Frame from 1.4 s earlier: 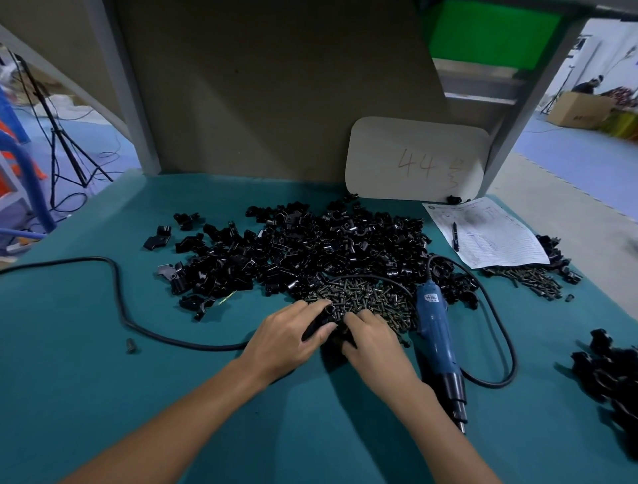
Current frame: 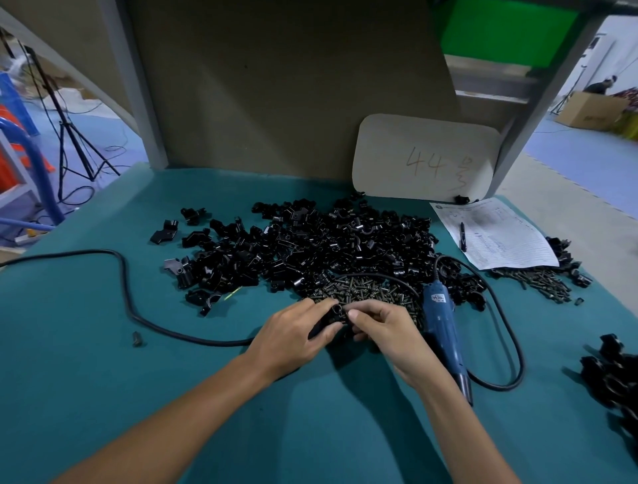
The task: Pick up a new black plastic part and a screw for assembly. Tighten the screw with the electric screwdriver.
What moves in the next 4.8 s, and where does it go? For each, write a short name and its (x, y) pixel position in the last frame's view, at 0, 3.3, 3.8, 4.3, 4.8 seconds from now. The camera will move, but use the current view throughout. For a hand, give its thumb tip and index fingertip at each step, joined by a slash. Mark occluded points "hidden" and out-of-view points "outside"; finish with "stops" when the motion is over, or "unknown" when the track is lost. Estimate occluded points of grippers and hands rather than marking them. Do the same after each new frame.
blue electric screwdriver: (446, 342) (436, 315) (434, 315) stops
right hand: (351, 313)/(342, 310) (467, 297)/(431, 299) unknown

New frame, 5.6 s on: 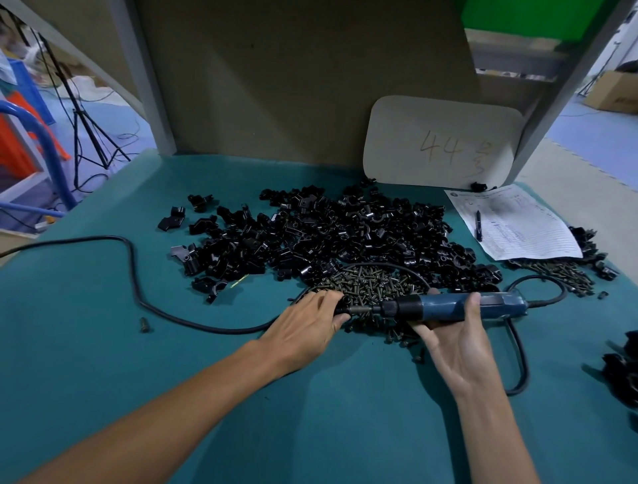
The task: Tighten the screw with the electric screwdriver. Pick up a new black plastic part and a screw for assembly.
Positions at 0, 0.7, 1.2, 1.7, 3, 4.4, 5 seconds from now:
blue electric screwdriver: (441, 307) (451, 298) (503, 291) (475, 342) stops
black plastic clamp assembly: (339, 306) (338, 308) (321, 305) (324, 314) (327, 311) (329, 309) (333, 313)
left hand: (348, 314)/(340, 296) (347, 311)/(337, 292) (338, 299)/(329, 276) (340, 310)/(332, 302) (342, 315)/(333, 296) (343, 313)/(333, 293) (346, 318)/(340, 300)
right hand: (474, 294)/(437, 291) (476, 280)/(457, 278) (496, 261)/(505, 261) (423, 312)/(433, 295) (389, 310)/(383, 304) (372, 309)/(370, 301) (363, 312)/(362, 306)

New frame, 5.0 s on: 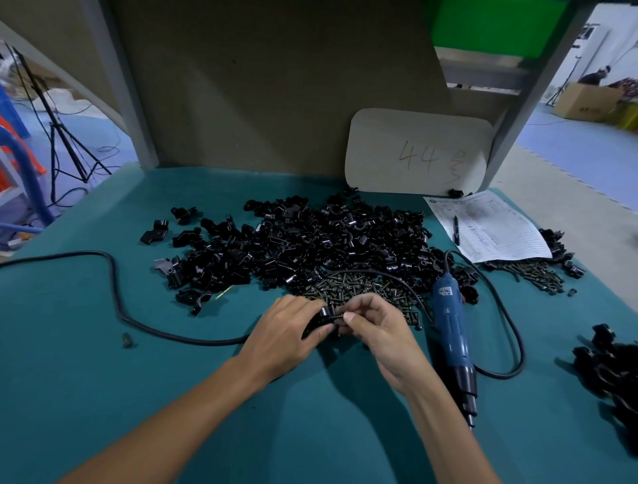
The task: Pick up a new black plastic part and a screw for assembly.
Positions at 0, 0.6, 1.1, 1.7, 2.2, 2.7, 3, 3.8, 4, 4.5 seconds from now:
small dark screw: (337, 317) (337, 317) (337, 319) (333, 328) (340, 320) (348, 307) (358, 318) (340, 314) (332, 315) (341, 319)
right hand: (347, 317)/(346, 312) (348, 316)/(346, 311) (346, 316)/(345, 307) (343, 324)/(339, 319) (348, 316)/(343, 311) (356, 305)/(354, 297) (362, 324)/(358, 314) (348, 324)/(345, 316) (337, 321)/(333, 314) (349, 317)/(347, 316)

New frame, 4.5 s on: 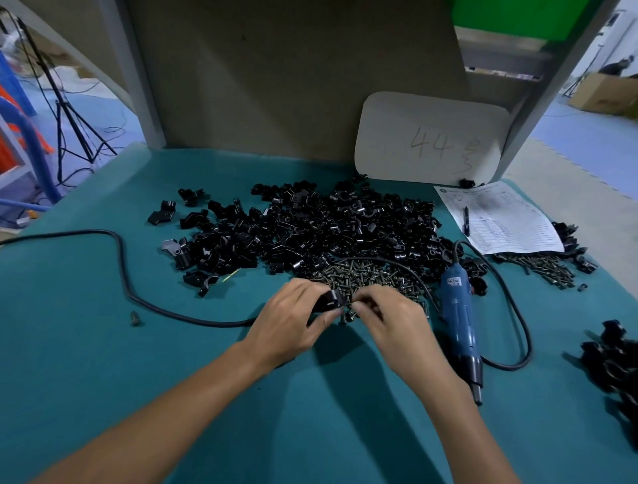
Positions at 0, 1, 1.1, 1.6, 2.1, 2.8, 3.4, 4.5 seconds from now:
black plastic clamp assembly: (326, 301) (323, 297) (323, 297) (324, 300) (324, 301) (324, 302) (269, 270) (61, 319)
small dark screw: hidden hidden (348, 278) (341, 291) (341, 299) (346, 298) (385, 299) hidden
left hand: (337, 307)/(326, 293) (333, 300)/(319, 287) (332, 300)/(320, 287) (332, 307)/(322, 294) (330, 308)/(322, 296) (330, 307)/(322, 293) (281, 267)/(278, 264) (244, 239)/(244, 229)
right hand: (357, 304)/(355, 302) (354, 277)/(345, 268) (354, 274)/(347, 272) (339, 298)/(337, 287) (340, 305)/(338, 295) (345, 302)/(344, 293) (389, 303)/(382, 298) (325, 265)/(319, 250)

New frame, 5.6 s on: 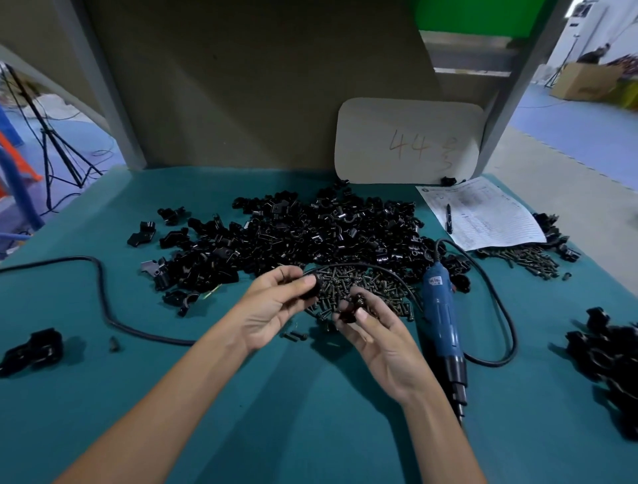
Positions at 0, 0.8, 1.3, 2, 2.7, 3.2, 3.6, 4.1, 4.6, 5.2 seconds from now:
black plastic clamp half: (309, 286) (324, 308) (318, 316) (313, 319) (302, 313) (300, 314) (301, 315) (303, 316) (305, 320) (308, 320)
black plastic clamp half: (352, 308) (337, 306) (332, 309) (329, 312) (314, 305) (312, 309) (312, 309) (314, 310) (318, 314) (323, 312)
left hand: (311, 284)/(304, 276) (332, 311)/(333, 292) (335, 318)/(328, 297) (336, 323)/(327, 300) (325, 311)/(313, 291) (323, 311)/(311, 293) (325, 312)/(315, 294) (325, 314)/(316, 297) (326, 319)/(318, 299) (329, 321)/(321, 299)
right hand: (354, 309)/(348, 290) (338, 314)/(338, 298) (341, 316)/(331, 299) (341, 320)/(331, 304) (347, 284)/(349, 286) (348, 300)/(339, 280) (345, 296)/(345, 287) (337, 306)/(342, 304) (339, 307)/(342, 306) (337, 308)/(340, 318)

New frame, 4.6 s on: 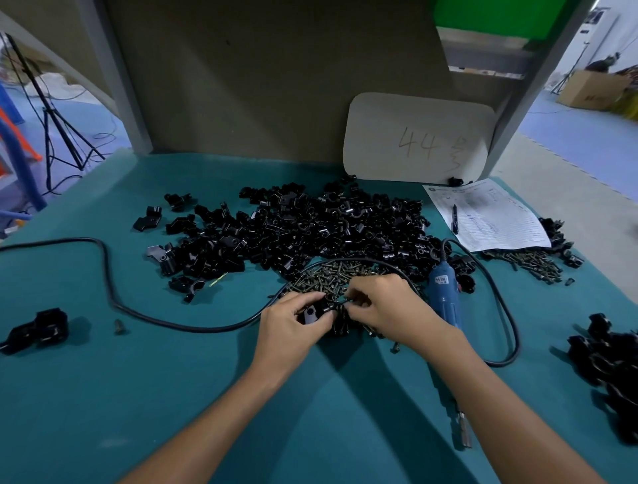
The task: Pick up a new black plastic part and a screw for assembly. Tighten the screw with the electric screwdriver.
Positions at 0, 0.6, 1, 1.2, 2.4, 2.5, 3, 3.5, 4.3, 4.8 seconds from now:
black plastic clamp half: (312, 312) (314, 313) (316, 316) (317, 318) (321, 321) (320, 320) (318, 319) (319, 320) (324, 323) (324, 324)
black plastic clamp half: (325, 306) (330, 305) (333, 307) (334, 309) (338, 314) (337, 313) (334, 311) (336, 312) (342, 316) (342, 317)
small dark screw: (341, 303) (342, 305) (344, 307) hidden hidden hidden (346, 311) (349, 312) (354, 318) (355, 319)
left hand: (332, 312)/(325, 292) (336, 314)/(329, 292) (335, 318)/(333, 296) (336, 318)/(335, 298) (347, 324)/(338, 303) (346, 322)/(337, 302) (344, 321)/(335, 301) (346, 321)/(337, 301) (350, 325)/(340, 305) (351, 327)/(342, 308)
right hand: (347, 301)/(349, 300) (344, 302)/(347, 312) (346, 299)/(353, 324) (347, 294)/(358, 327) (348, 298)/(359, 336) (348, 293)/(358, 339) (430, 305)/(462, 289) (491, 293)/(457, 295) (487, 298)/(452, 297) unknown

